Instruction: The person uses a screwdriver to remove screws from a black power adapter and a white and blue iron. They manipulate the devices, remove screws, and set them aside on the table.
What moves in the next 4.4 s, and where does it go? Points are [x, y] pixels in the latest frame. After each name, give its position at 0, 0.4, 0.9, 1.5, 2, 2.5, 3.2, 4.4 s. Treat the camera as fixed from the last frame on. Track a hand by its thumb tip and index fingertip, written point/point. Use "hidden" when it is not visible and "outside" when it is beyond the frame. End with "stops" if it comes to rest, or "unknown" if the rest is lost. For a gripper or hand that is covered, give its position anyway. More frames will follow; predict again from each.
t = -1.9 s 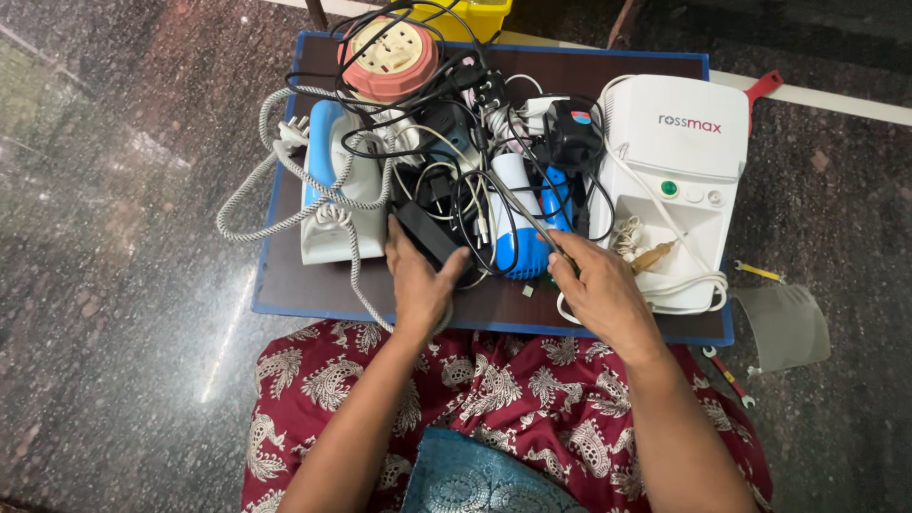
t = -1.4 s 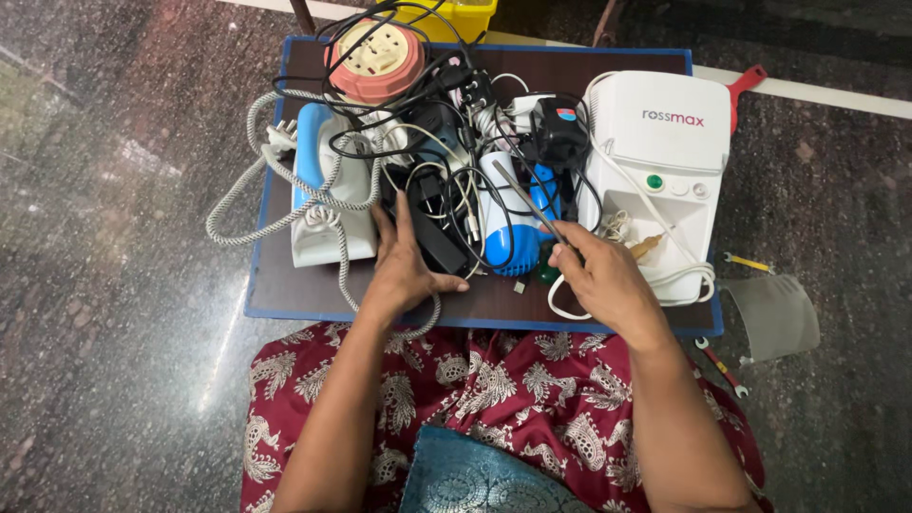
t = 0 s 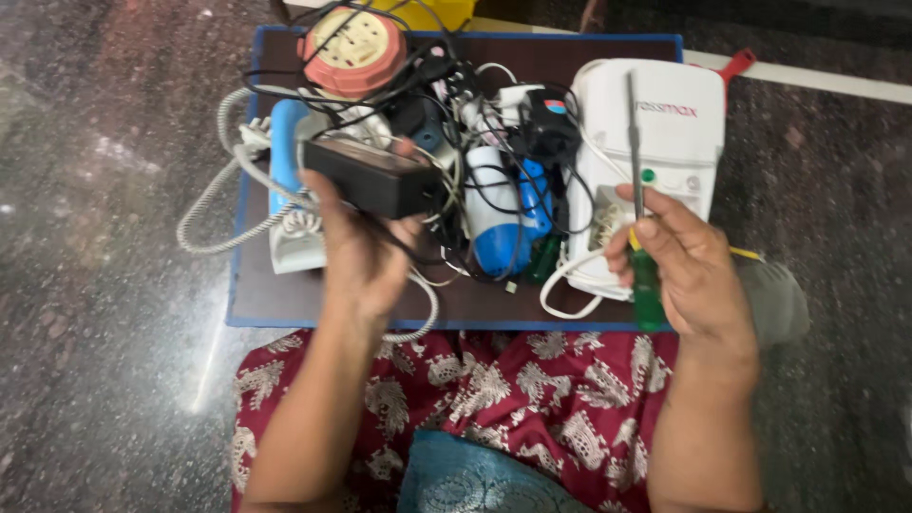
black rectangular power adapter: [370, 175] [421, 203] [429, 202] [435, 208] [403, 207] [430, 204] [419, 200] [397, 167]
long green-handled screwdriver: [640, 214] [560, 301] [539, 276] [565, 276] [549, 276] [572, 244] [550, 276] [538, 282]
left hand: [300, 175]/[379, 139] [363, 184]/[427, 184] [378, 182]/[435, 190] [420, 197]/[437, 195] [397, 195]/[426, 199] [422, 206]/[439, 195] [413, 197]/[449, 189] [424, 185]/[398, 149]
right hand: [645, 227]/[624, 196] [571, 340]/[545, 286] [582, 315]/[554, 272] [596, 301]/[573, 273] [572, 296]/[560, 271] [573, 305]/[559, 234] [594, 326]/[580, 274] [574, 328]/[562, 283]

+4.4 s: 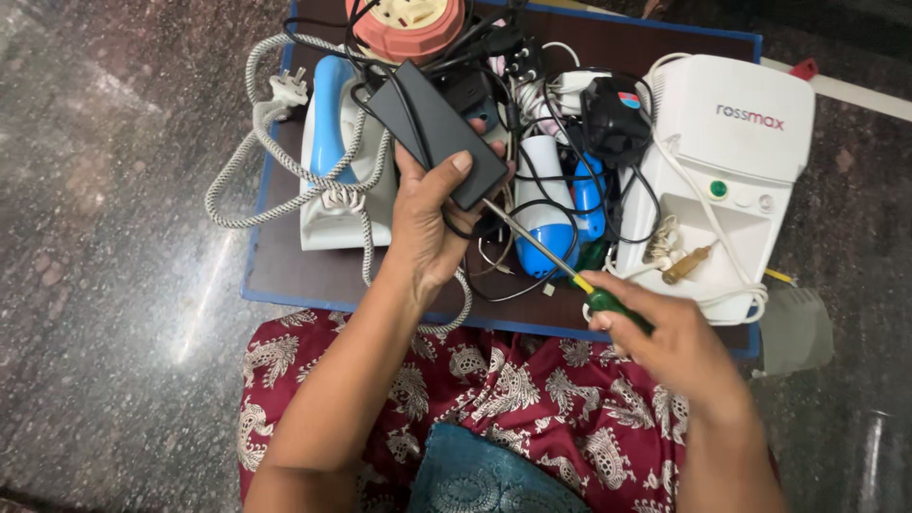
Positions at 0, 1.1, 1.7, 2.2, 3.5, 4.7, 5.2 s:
black rectangular power adapter: [436, 134] [438, 138] [420, 136] [395, 127] [477, 205] [564, 239] [531, 228]
long green-handled screwdriver: [570, 272] [571, 262] [544, 278] [523, 283] [674, 197] [657, 245] [625, 260]
left hand: [467, 157]/[437, 113] [422, 158]/[440, 133] [451, 174]/[408, 118] [418, 175]/[376, 117] [465, 249]/[483, 170] [533, 260]/[558, 212] [489, 227]/[495, 168]
right hand: [605, 323]/[595, 276] [591, 309]/[591, 267] [571, 325]/[569, 281] [542, 323]/[538, 282] [648, 232]/[657, 225] [606, 265]/[598, 226] [553, 289]/[570, 246]

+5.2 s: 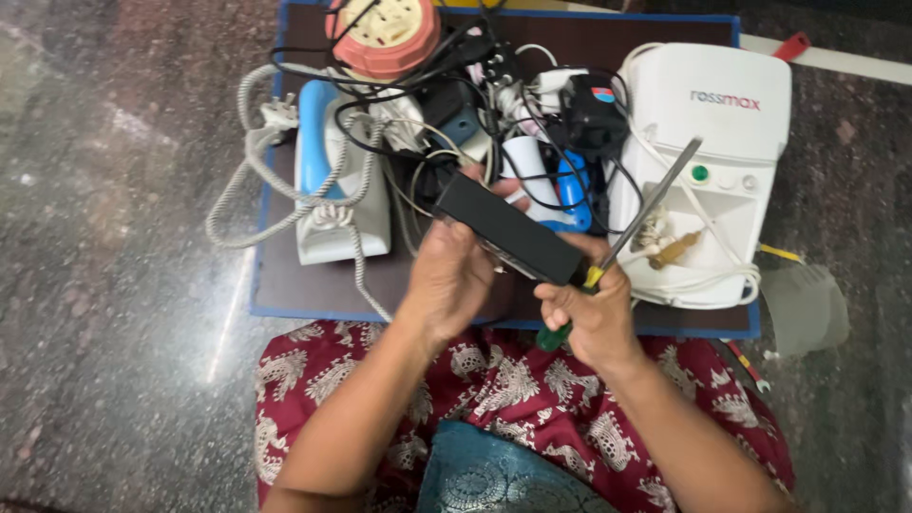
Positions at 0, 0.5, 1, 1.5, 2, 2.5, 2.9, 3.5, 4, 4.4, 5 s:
black rectangular power adapter: [509, 231] [456, 242] [471, 249] [458, 261] [463, 292] [460, 283] [465, 284] [474, 285] stops
long green-handled screwdriver: [611, 252] [610, 277] [613, 298] [663, 300] [637, 309] [632, 237] [617, 210] [608, 212] [610, 210] [621, 220] [669, 292]
blue-grey box adapter with black base: [452, 111] [452, 111] [452, 111] [452, 111] [452, 111] [452, 111] [452, 111] [445, 116] [415, 93] [424, 239] [575, 351]
left hand: [462, 236]/[471, 176] [488, 269]/[462, 219] [464, 261]/[483, 222] [474, 273]/[507, 237] [487, 334]/[498, 266] [492, 277]/[505, 236] [507, 253]/[490, 223] [459, 106]/[416, 97] [391, 64]/[404, 88] [380, 257]/[414, 210] [540, 391]/[585, 310]
right hand: [542, 288]/[557, 243] [621, 300]/[615, 259] [626, 318]/[610, 272] [642, 319]/[625, 287] [646, 317]/[638, 301] [620, 252]/[605, 212] [625, 231]/[615, 191] [615, 239]/[605, 198] [626, 241]/[606, 195] [612, 239]/[591, 217] [732, 276]/[637, 250]

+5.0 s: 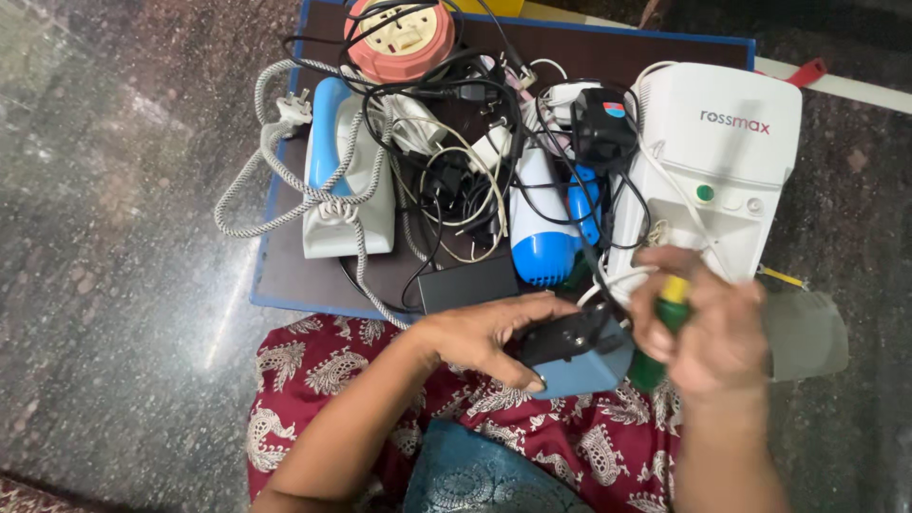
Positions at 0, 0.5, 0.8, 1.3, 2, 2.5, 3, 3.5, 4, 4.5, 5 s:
long green-handled screwdriver: [670, 299] [598, 257] [588, 296] [578, 282] [574, 281] [607, 291] [610, 299] [617, 299] [590, 289] [616, 291] [726, 254]
blue-grey box adapter with black base: [573, 352] [480, 209] [428, 176] [457, 193] [433, 188] [442, 205] [459, 213] [453, 214] [465, 208] [450, 209] [464, 301]
left hand: [535, 390]/[585, 312] [436, 194]/[502, 168] [359, 155]/[443, 151] [400, 169]/[465, 172] [425, 193]/[385, 135] [437, 218]/[407, 133] [488, 250]/[442, 146] [481, 244]/[440, 146] [494, 244]/[459, 149] [470, 226]/[446, 157] [454, 278]/[510, 216]
right hand: [734, 286]/[641, 255] [606, 288]/[584, 248] [608, 328]/[594, 280] [605, 312]/[581, 270] [580, 306]/[564, 272] [625, 312]/[615, 278] [615, 310]/[596, 276] [620, 312]/[599, 275] [600, 301]/[577, 272] [603, 287]/[575, 262] [659, 230]/[736, 180]

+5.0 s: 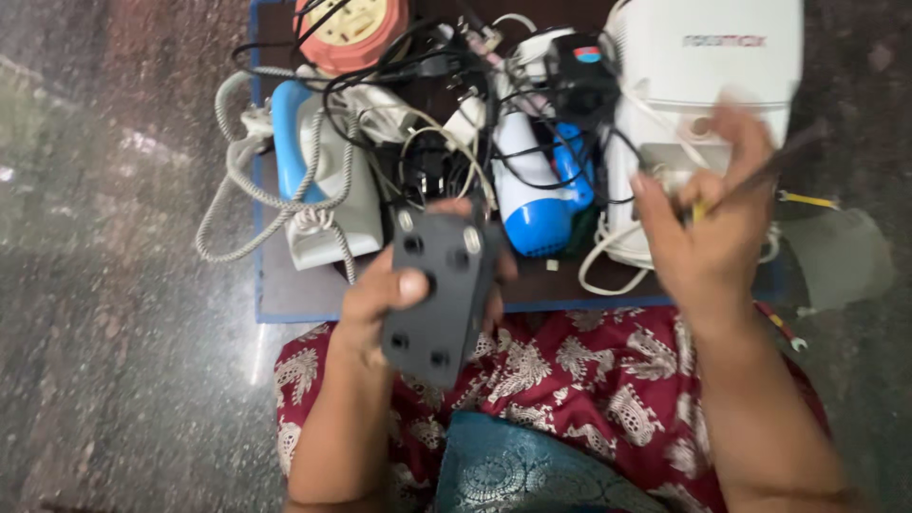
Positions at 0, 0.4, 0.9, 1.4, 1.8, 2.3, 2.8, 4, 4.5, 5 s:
long green-handled screwdriver: [712, 204] [495, 58] outside [714, 128] [610, 245] [603, 238] [604, 242] [604, 231] [552, 206] [590, 173]
blue-grey box adapter with black base: [437, 295] [302, 393] [339, 335] [452, 221] [453, 236] [453, 235] [453, 236] [433, 229] [408, 229] [521, 306]
left hand: [420, 274]/[477, 200] [239, 405]/[341, 281] [294, 366]/[351, 214] [415, 224]/[441, 141] [417, 207]/[448, 152] [424, 209]/[447, 154] [422, 210]/[448, 154] [443, 220]/[427, 155] [379, 213]/[405, 161] [508, 287]/[547, 253]
right hand: [640, 189]/[711, 124] [477, 123]/[473, 61] outside [708, 145]/[696, 87] [616, 261]/[584, 221] [607, 250]/[570, 217] [608, 258]/[574, 221] [594, 249]/[569, 217] [545, 216]/[536, 181] [577, 187]/[566, 155]

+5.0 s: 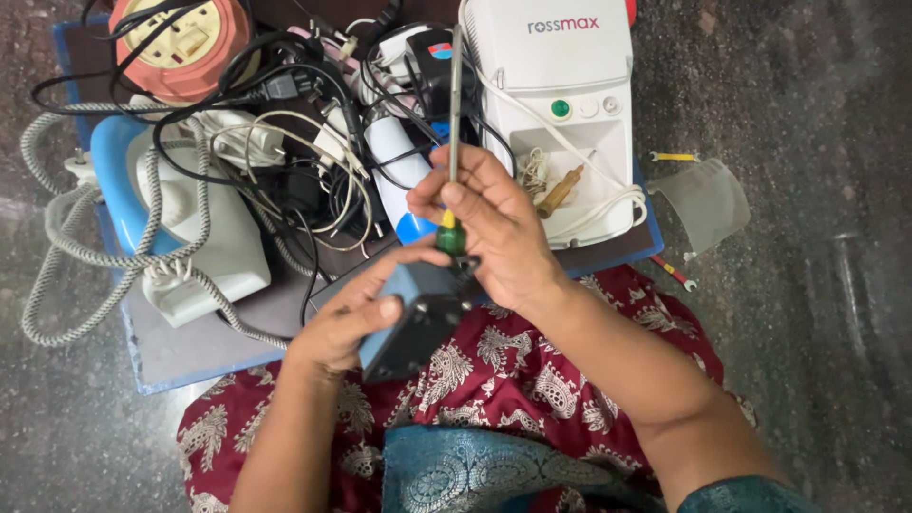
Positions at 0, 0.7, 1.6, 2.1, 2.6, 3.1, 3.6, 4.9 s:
long green-handled screwdriver: [452, 178] [452, 183] [647, 164] [489, 166] stops
blue-grey box adapter with black base: [415, 319] [416, 303] [353, 244] [317, 238] [373, 255] [362, 253] [360, 253] [351, 261]
small amber-handled screwdriver: [561, 191] [568, 197] [617, 250] [553, 219] [517, 198] [444, 207] [444, 209] [438, 246]
left hand: [393, 305]/[437, 260] [422, 266]/[445, 250] [311, 190]/[373, 177] [256, 204]/[302, 175] [353, 223]/[365, 185] [325, 221]/[349, 182] [326, 223]/[349, 182] [364, 243]/[363, 201]
right hand: [449, 191]/[435, 160] [552, 193]/[555, 183] [615, 178]/[606, 170] [556, 141]/[553, 130] [556, 155]/[528, 177] [496, 211]/[499, 199] [497, 211]/[502, 199] [463, 270]/[455, 247]

